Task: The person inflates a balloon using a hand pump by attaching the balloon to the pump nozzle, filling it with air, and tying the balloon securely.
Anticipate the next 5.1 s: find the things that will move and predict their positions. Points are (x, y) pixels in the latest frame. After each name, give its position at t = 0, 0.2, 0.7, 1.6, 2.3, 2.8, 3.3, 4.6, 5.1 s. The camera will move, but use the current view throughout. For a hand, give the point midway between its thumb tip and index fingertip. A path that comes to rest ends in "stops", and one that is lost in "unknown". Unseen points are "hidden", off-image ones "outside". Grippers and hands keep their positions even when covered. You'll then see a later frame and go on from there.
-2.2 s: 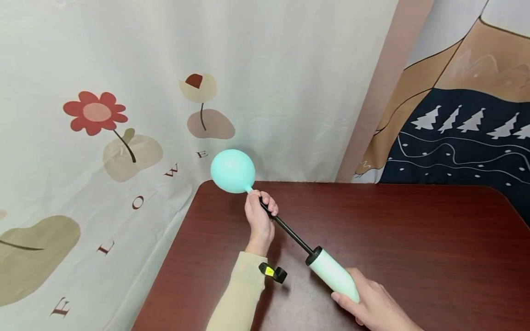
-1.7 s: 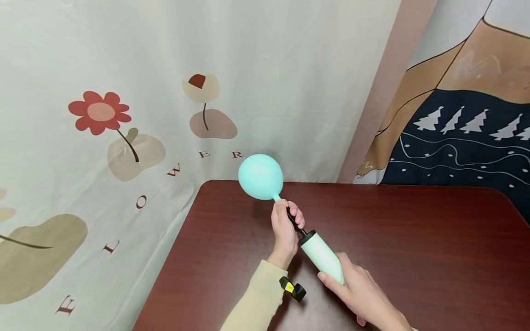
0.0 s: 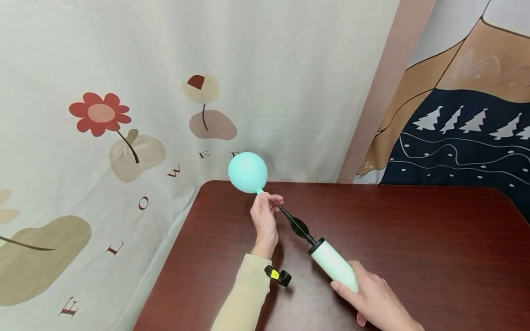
light blue balloon: (248, 172) (247, 173) (257, 178) (266, 183) (279, 187) (296, 191) (306, 195) (302, 205) (293, 211)
mint green hand pump with black nozzle: (327, 258) (341, 254) (378, 244) (397, 246) stops
left hand: (261, 195) (261, 198) (266, 206) (274, 213) (285, 218) (300, 226) (308, 230) (308, 241) (315, 231)
right hand: (329, 276) (343, 270) (381, 259) (400, 256) (375, 243) (314, 225) (302, 232) (308, 230) (309, 235)

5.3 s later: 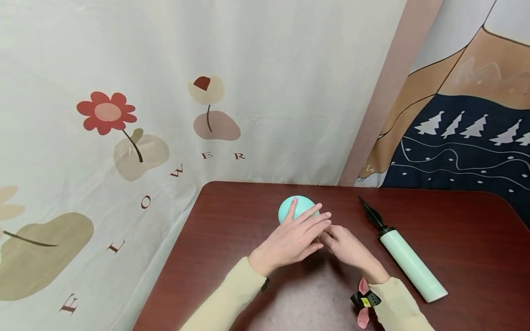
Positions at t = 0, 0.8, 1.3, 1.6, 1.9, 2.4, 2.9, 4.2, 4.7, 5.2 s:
light blue balloon: (296, 213) (277, 225) (283, 213) (284, 212) (277, 220) (273, 217) (268, 213) (291, 250) (301, 279) (310, 259)
left hand: (319, 234) (305, 242) (306, 227) (301, 231) (297, 236) (296, 228) (286, 221) (306, 239) (326, 262) (302, 210)
right hand: (309, 236) (310, 244) (318, 242) (313, 240) (313, 240) (321, 241) (336, 251) (358, 229) (352, 211) (328, 221)

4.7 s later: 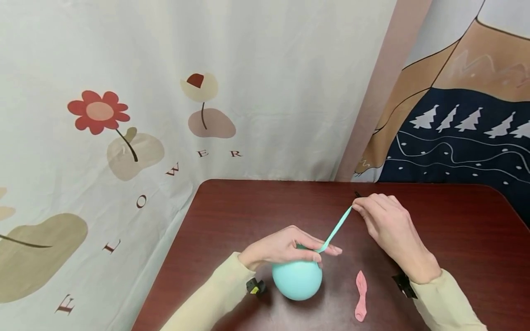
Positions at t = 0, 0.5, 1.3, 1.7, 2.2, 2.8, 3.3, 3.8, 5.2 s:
light blue balloon: (297, 276) (306, 255) (306, 240) (307, 237) (310, 236) (311, 253) (311, 260) (308, 261) (310, 270)
left hand: (322, 258) (297, 207) (313, 214) (316, 218) (315, 224) (314, 234) (309, 232) (312, 238) (314, 253)
right hand: (347, 207) (324, 217) (317, 231) (315, 234) (319, 237) (320, 222) (311, 227) (313, 234) (319, 252)

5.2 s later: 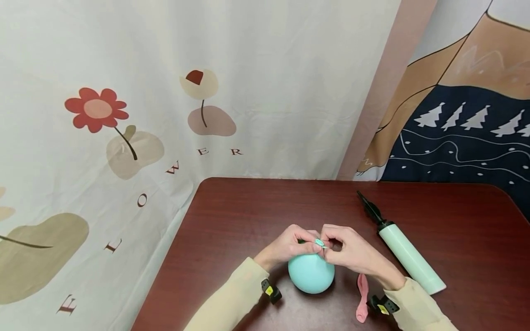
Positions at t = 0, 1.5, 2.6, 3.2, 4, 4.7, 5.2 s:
light blue balloon: (311, 271) (313, 262) (310, 260) (316, 261) (315, 259) (311, 261) (310, 254)
left hand: (315, 253) (316, 243) (316, 242) (315, 235) (314, 240) (314, 240) (302, 230)
right hand: (320, 253) (323, 246) (320, 244) (321, 238) (321, 239) (323, 237) (316, 226)

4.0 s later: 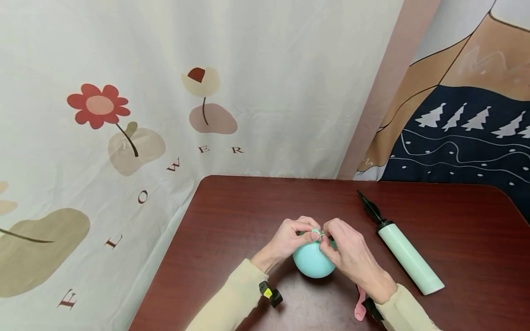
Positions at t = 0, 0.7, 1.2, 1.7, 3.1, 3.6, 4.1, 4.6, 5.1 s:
light blue balloon: (315, 257) (311, 259) (310, 252) (307, 257) (296, 257) (280, 247) (276, 256) (292, 277) (302, 248)
left hand: (313, 238) (313, 239) (302, 228) (311, 233) (309, 236) (295, 229) (296, 238) (312, 250) (307, 215)
right hand: (320, 237) (323, 236) (316, 225) (305, 234) (320, 232) (333, 226) (334, 220) (328, 218) (313, 232)

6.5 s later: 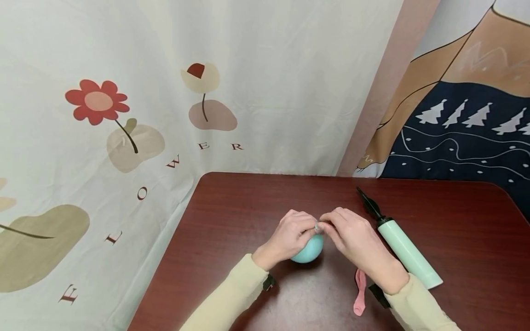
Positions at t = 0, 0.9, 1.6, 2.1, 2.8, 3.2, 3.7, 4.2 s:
light blue balloon: (307, 246) (308, 259) (315, 263) (316, 257) (313, 250) (313, 251) (314, 252) (318, 259)
right hand: (314, 223) (317, 233) (327, 244) (327, 239) (321, 223) (315, 230) (322, 230) (328, 241)

